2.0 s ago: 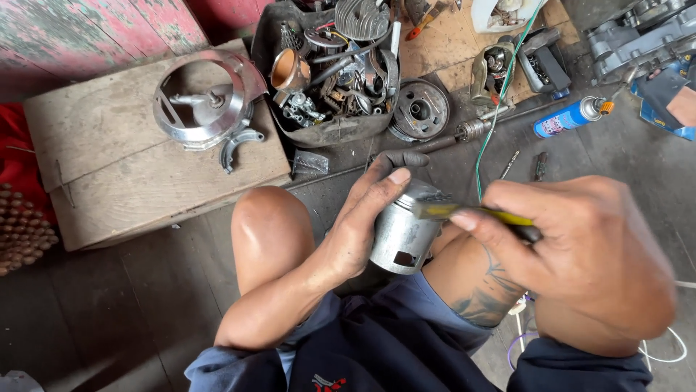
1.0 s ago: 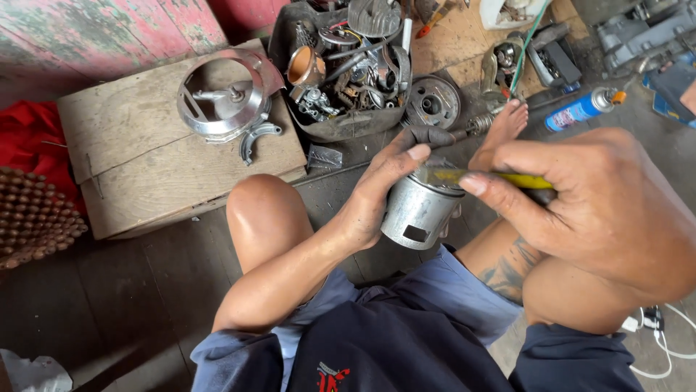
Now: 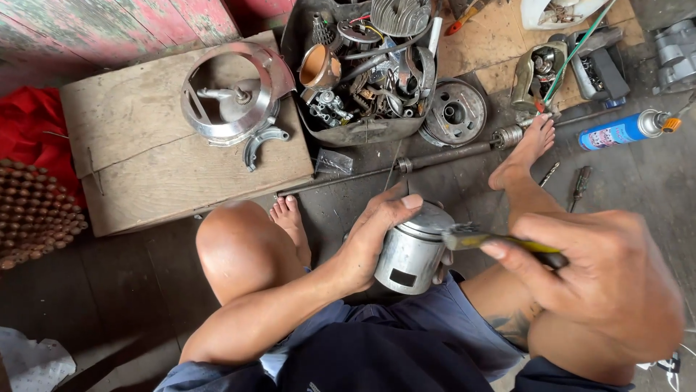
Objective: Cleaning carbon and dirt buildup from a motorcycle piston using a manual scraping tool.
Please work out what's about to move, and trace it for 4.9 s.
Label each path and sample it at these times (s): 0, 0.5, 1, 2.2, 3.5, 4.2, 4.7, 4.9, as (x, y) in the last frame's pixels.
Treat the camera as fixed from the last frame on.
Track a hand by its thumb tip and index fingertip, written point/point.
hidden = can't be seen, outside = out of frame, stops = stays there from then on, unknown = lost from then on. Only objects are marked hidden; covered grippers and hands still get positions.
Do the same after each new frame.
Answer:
silver motorcycle piston: (414, 249) (428, 253) (427, 252) (421, 260) (428, 264) (425, 263) (430, 243) (432, 237)
wire brush with yellow and black handle: (505, 244) (514, 250) (517, 246) (529, 251) (526, 260) (526, 260) (524, 260) (512, 263)
left hand: (422, 198)/(450, 235) (431, 205)/(412, 187) (424, 204)/(410, 177) (416, 232)/(457, 196) (421, 240)/(458, 203) (421, 250)/(454, 200) (470, 315)/(435, 184) (463, 272)/(426, 180)
right hand: (493, 249)/(538, 264) (500, 254)/(548, 269) (503, 252)/(556, 270) (514, 254)/(538, 268) (512, 263)/(544, 276) (511, 264)/(542, 275) (512, 265)/(539, 275) (498, 265)/(516, 276)

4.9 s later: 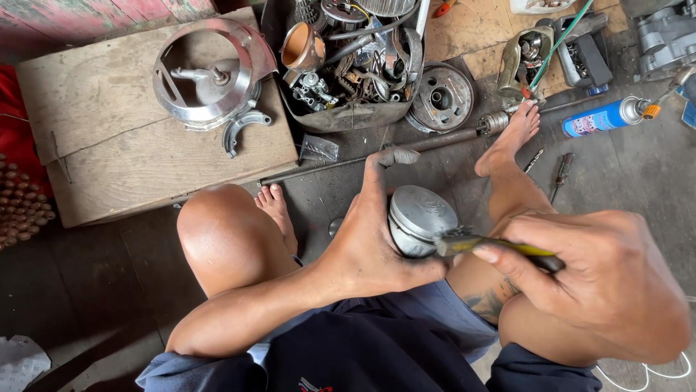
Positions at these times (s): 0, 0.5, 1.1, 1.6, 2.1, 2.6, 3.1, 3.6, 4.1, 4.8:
silver motorcycle piston: (420, 221) (414, 212) (418, 210) (416, 210) (418, 209) (415, 211) (414, 229) (404, 223) (396, 215) (400, 224)
wire brush with yellow and black handle: (500, 247) (482, 234) (493, 234) (490, 235) (487, 237) (495, 233) (490, 209) (561, 186) (514, 197) (506, 225)
left hand: (452, 257)/(414, 162) (440, 241)/(403, 165) (443, 239)/(394, 166) (442, 235)/(394, 152) (442, 236)/(398, 157) (440, 236)/(398, 154) (450, 252)/(420, 170) (443, 237)/(428, 197) (394, 182)/(432, 184) (430, 252)/(432, 148)
right hand: (486, 250)/(504, 261) (469, 238)/(515, 258) (484, 234)/(515, 251) (477, 236)/(514, 254) (473, 240)/(512, 258) (480, 235)/(516, 253) (475, 211)/(509, 226) (549, 182)/(557, 201) (504, 200)/(529, 220) (493, 224)/(525, 247)

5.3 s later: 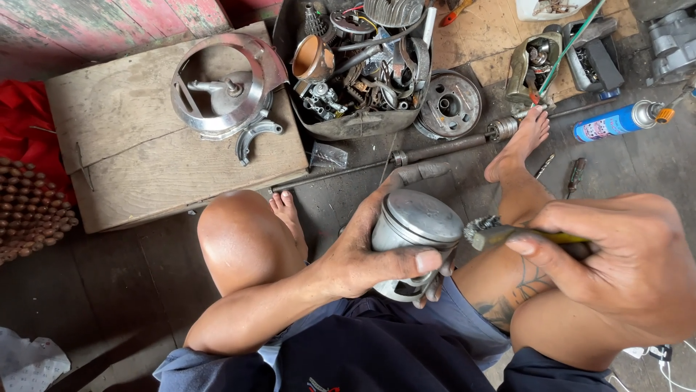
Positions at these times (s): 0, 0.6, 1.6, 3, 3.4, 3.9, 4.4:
silver motorcycle piston: (415, 240) (416, 233) (422, 228) (421, 209) (423, 207) (424, 249) (416, 231)
wire brush with yellow and black handle: (527, 236) (518, 240) (522, 234) (492, 236) (488, 228) (506, 178) (537, 224)
left hand: (436, 262)/(442, 189) (447, 255)/(434, 169) (454, 247)/(434, 197) (443, 238)/(385, 148) (445, 233)/(390, 141) (453, 283)/(439, 180) (419, 229)/(447, 213)
right hand: (514, 240)/(535, 261) (505, 241)/(526, 254) (507, 235)/(543, 251) (478, 238)/(517, 252) (473, 229)/(505, 243) (490, 184)/(492, 185) (530, 231)/(545, 242)

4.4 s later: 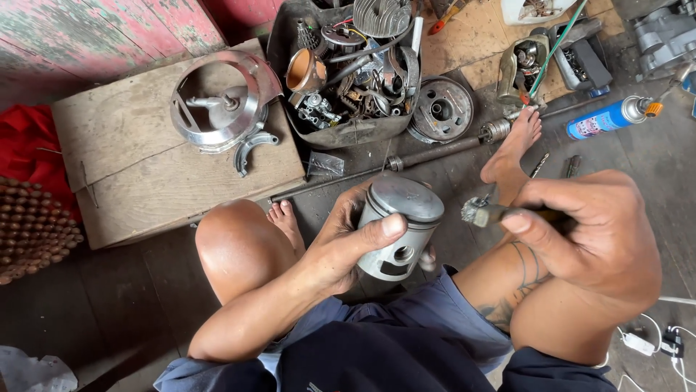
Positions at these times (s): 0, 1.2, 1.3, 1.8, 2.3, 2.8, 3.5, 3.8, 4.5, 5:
silver motorcycle piston: (399, 226) (401, 222) (403, 224) (416, 233) (412, 227) (412, 227) (410, 230) stops
wire brush with yellow and black handle: (519, 216) (491, 218) (471, 215) (476, 223) (475, 231) (475, 232) (480, 232) (496, 236) (480, 224) (488, 237)
left hand: (400, 224)/(430, 208) (408, 207)/(425, 198) (410, 208)/(424, 196) (413, 211)/(425, 187) (408, 204)/(421, 164) (407, 206)/(419, 163) (402, 207)/(421, 163) (392, 204)/(421, 166) (401, 197)/(433, 203) (389, 191)/(443, 221)
right hand: (510, 223)/(529, 233) (483, 223)/(530, 242) (459, 216)/(492, 225) (467, 226)/(505, 239) (461, 235)/(491, 245) (462, 237)/(503, 252) (465, 236)/(504, 251) (485, 240)/(512, 245) (465, 228)/(499, 241) (478, 242)/(516, 254)

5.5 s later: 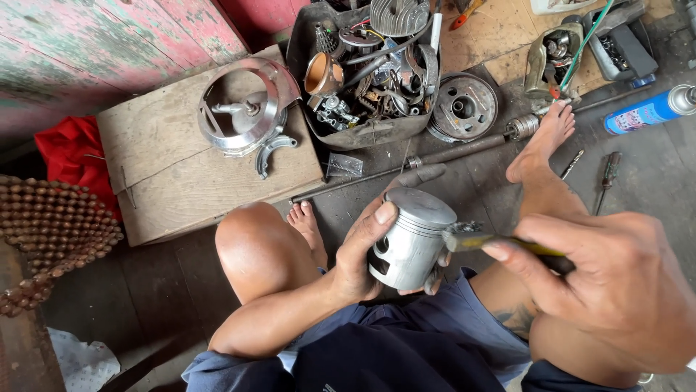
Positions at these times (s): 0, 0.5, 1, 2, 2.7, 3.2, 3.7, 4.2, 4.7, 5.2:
silver motorcycle piston: (411, 238) (422, 231) (415, 220) (413, 222) (408, 214) (416, 215) (420, 221) (436, 234) (428, 221) (423, 212)
wire brush with yellow and black handle: (508, 245) (510, 237) (503, 230) (494, 233) (498, 231) (480, 248) (511, 234) (566, 175) (534, 215) (507, 222)
left hand: (394, 210)/(441, 172) (418, 226)/(415, 157) (406, 214)/(399, 146) (399, 204)/(411, 154) (392, 228)/(387, 160) (401, 231)/(398, 164) (403, 222)/(413, 168) (416, 231)/(431, 167) (423, 203)/(439, 164) (404, 183)/(433, 145)
right hand: (500, 248)/(535, 262) (498, 243)/(536, 258) (490, 234)/(526, 245) (482, 240)/(527, 249) (484, 235)/(514, 247) (468, 247)/(504, 258) (496, 235)/(532, 253) (552, 166)/(583, 198) (520, 217)/(538, 229) (496, 225)/(525, 234)

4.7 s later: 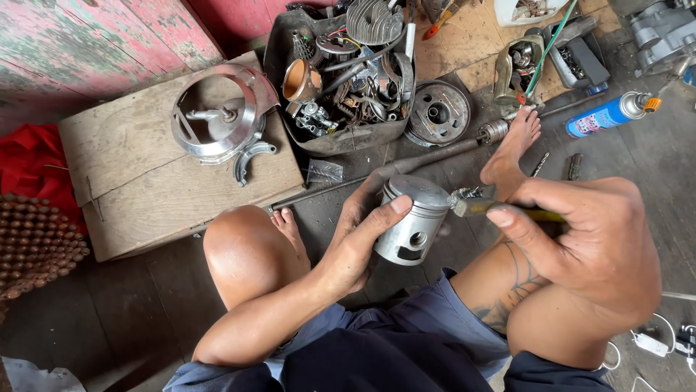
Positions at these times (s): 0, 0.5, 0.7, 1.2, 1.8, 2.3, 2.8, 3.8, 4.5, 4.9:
silver motorcycle piston: (410, 220) (405, 211) (412, 213) (443, 190) (444, 180) (444, 195) (439, 198) (425, 199) (403, 203) (425, 203)
wire brush with yellow and black handle: (509, 211) (485, 219) (468, 225) (492, 219) (517, 204) (517, 212) (503, 225) (523, 226) (494, 225) (487, 237)
left hand: (406, 202)/(419, 165) (386, 183)/(413, 147) (394, 186)/(414, 185) (441, 177)/(458, 153) (455, 168)/(455, 126) (426, 170)/(452, 141) (418, 176)/(441, 144) (427, 192)/(432, 139) (389, 182)/(410, 145) (402, 172)/(434, 154)
right hand: (497, 213)/(514, 224) (475, 222)/(501, 230) (452, 229)/(498, 237) (476, 222)/(518, 233) (499, 202)/(526, 220) (499, 213)/(529, 230) (484, 231)/(516, 239) (507, 223)/(522, 237) (478, 223)/(486, 228) (470, 234)/(488, 245)

